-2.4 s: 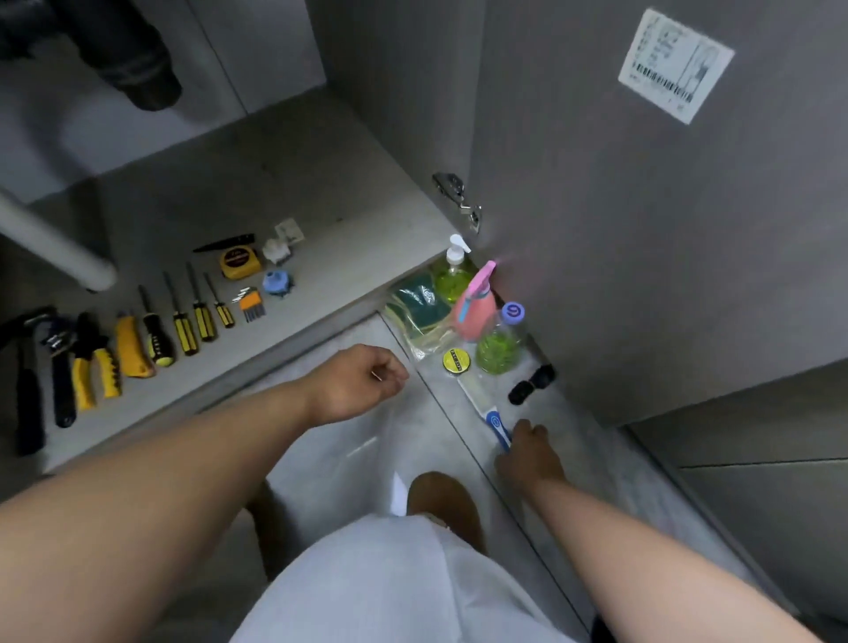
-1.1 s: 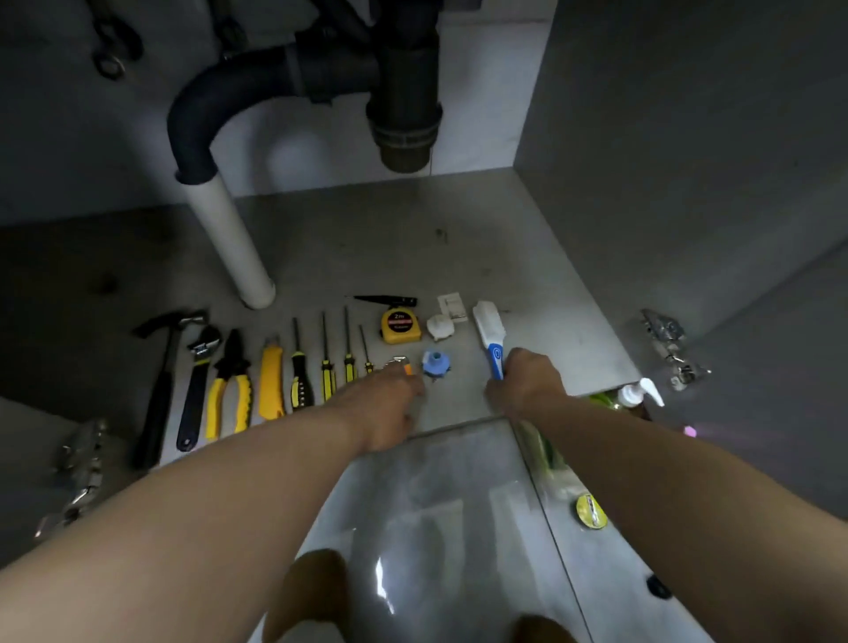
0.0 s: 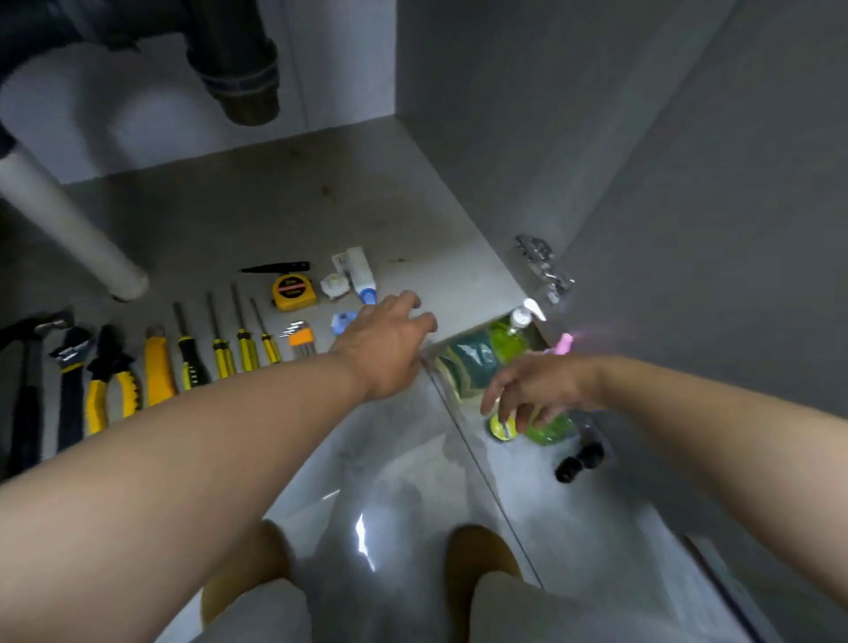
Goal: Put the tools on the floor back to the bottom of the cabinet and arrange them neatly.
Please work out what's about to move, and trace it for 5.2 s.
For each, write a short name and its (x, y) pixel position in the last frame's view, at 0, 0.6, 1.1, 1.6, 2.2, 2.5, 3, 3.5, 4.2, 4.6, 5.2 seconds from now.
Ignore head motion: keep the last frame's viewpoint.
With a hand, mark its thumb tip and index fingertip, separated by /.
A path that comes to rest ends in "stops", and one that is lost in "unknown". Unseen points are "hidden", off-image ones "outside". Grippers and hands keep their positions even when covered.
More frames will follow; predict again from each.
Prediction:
small black plastic fitting: (579, 463) (561, 463) (434, 465) (391, 442) (379, 373) (324, 313) (307, 302) (348, 314) (386, 318) (386, 310) (386, 310)
tape roll with yellow label: (502, 426) (502, 426) (502, 426) (498, 425) (449, 422) (418, 308) (385, 273) stops
pink spray bottle: (554, 351) (554, 351) (554, 351) (554, 351) (554, 351) (554, 351) (554, 351) (554, 351) (554, 351) (554, 351) (522, 374)
left hand: (419, 353)/(434, 324) (431, 448)/(444, 439) (431, 449)/(428, 449) (372, 427)/(384, 424) (362, 360)/(372, 366) (299, 317)/(311, 311) (290, 317)/(290, 307) (340, 313)/(347, 302) (327, 314)/(338, 310) (364, 326)/(376, 320) (425, 338)/(437, 338)
right hand: (504, 411)/(487, 413) (547, 477)/(556, 468) (448, 469)/(452, 454) (492, 463)/(497, 416) (445, 445)/(444, 418) (408, 321)/(412, 298) (392, 287)/(384, 261) (372, 318)/(369, 309) (397, 323)/(407, 325) (459, 314)/(454, 313) (546, 346)/(552, 338)

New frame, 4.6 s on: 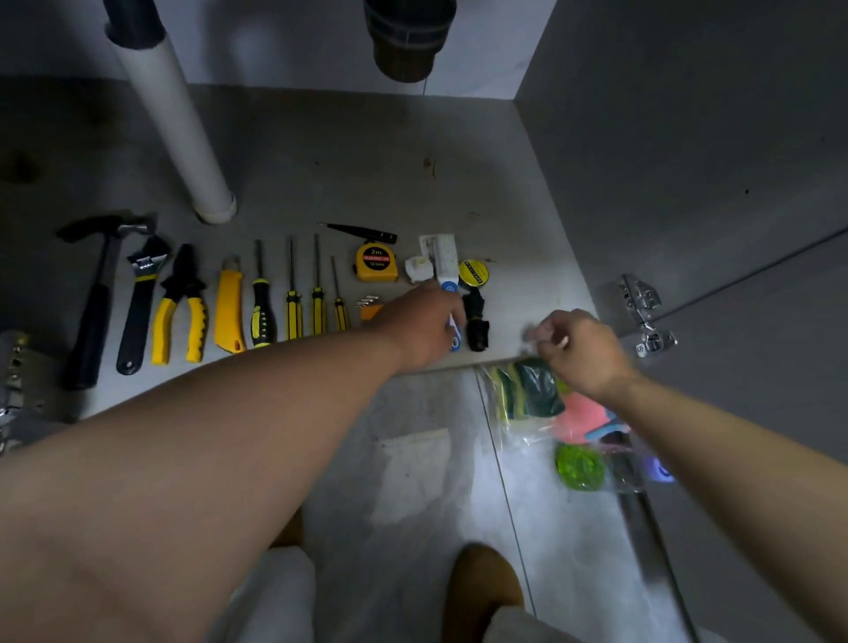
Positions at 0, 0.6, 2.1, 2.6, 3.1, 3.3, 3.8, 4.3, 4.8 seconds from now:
pink spray bottle: (584, 419) (592, 422) (507, 321) (452, 273) (403, 258) (411, 251) (456, 259) (520, 262) (584, 251)
clear bottle with purple cap: (606, 468) (606, 468) (609, 465) (643, 417) (541, 250) (529, 224) (534, 214) stops
left hand: (451, 326)/(463, 323) (515, 360)/(524, 362) (551, 341)/(510, 287) (493, 280)/(447, 248) (440, 253)/(400, 234) (448, 246)/(406, 224) (496, 274)/(457, 224) (529, 286)/(496, 216) (466, 273)/(468, 267)
right hand: (547, 341)/(542, 339) (625, 401)/(631, 393) (666, 479)/(652, 449) (663, 392)/(678, 377) (556, 196)/(553, 186) (548, 178)/(540, 165) (563, 117)/(549, 141) (601, 209)/(594, 209) (636, 198)/(650, 196)

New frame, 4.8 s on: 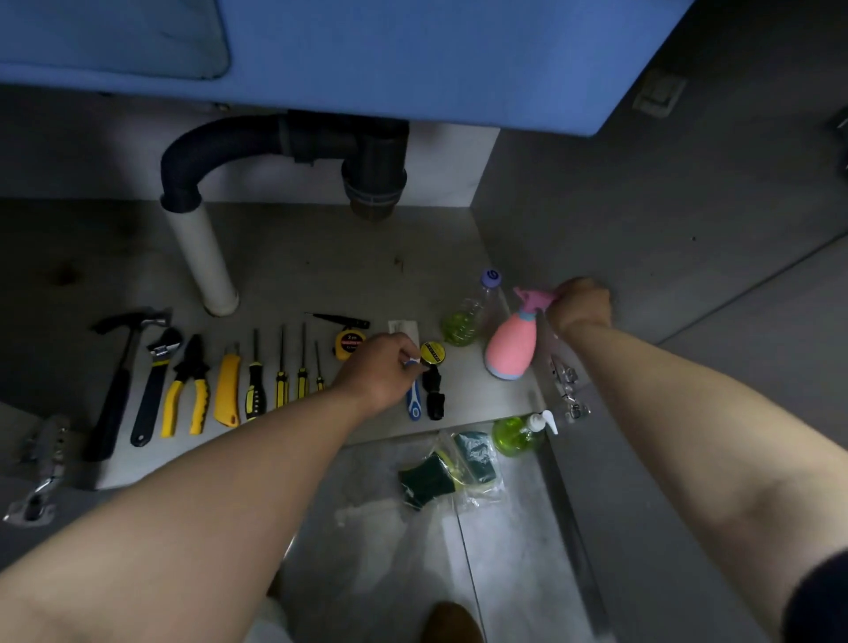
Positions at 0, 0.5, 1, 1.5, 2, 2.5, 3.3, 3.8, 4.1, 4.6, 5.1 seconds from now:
pink spray bottle: (514, 339) (516, 319) (539, 325) stops
green soap pump bottle: (518, 432) (518, 432) (516, 432) (519, 441) (523, 407) (519, 378) stops
bagged green and yellow sponges: (450, 471) (450, 471) (450, 471) (450, 471) (450, 471) (450, 471) (453, 474) (458, 502) (530, 491) (505, 496) (564, 444)
left hand: (416, 364)/(418, 358) (416, 363)/(419, 360) (422, 383)/(428, 378) (406, 404)/(415, 399) (418, 407)/(419, 406) (405, 423)/(411, 416) (432, 489)/(427, 458) (439, 507)/(440, 486) (497, 486)/(499, 449) (562, 498)/(528, 370) (600, 491)/(514, 337)
right hand: (544, 304)/(556, 300) (544, 300)/(562, 298) (548, 429)/(546, 417) (548, 440)/(542, 428) (562, 380)/(564, 379) (550, 362)/(557, 339) (471, 459)/(488, 462) (480, 505)/(476, 487) (549, 480)/(571, 400) (602, 392)/(504, 395) (539, 440)/(524, 346)

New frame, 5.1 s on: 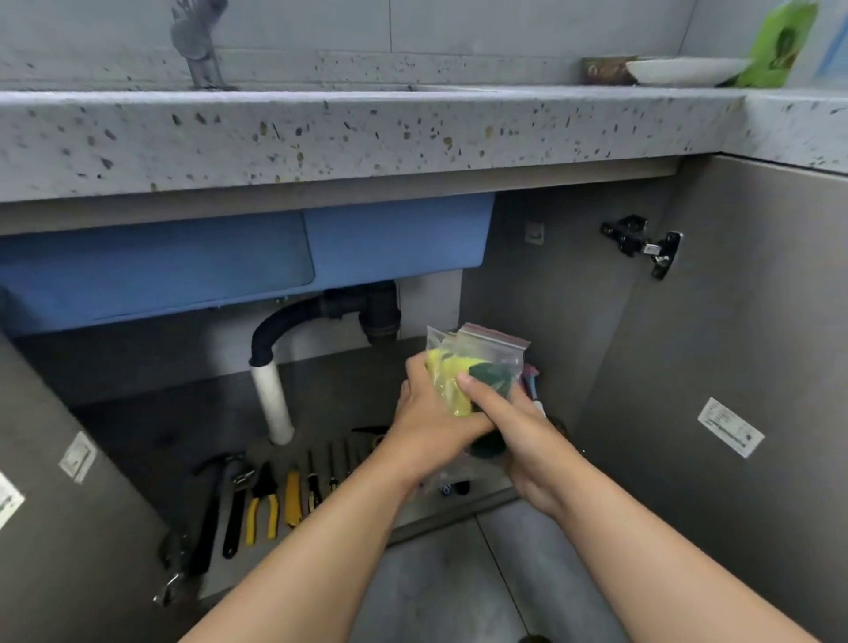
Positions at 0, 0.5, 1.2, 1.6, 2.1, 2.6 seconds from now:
bagged green and yellow sponges: (474, 386) (462, 396) (466, 405) (466, 399) (460, 371) (500, 433)
left hand: (501, 408)/(452, 356) (467, 382)/(443, 373) (511, 425)/(459, 392) (496, 371)/(488, 365) (473, 342)/(475, 347) (441, 389)/(436, 396)
right hand: (456, 378)/(457, 358) (481, 361)/(459, 362) (486, 360)/(452, 374) (478, 398)/(464, 358) (465, 374)/(463, 364) (499, 441)/(509, 449)

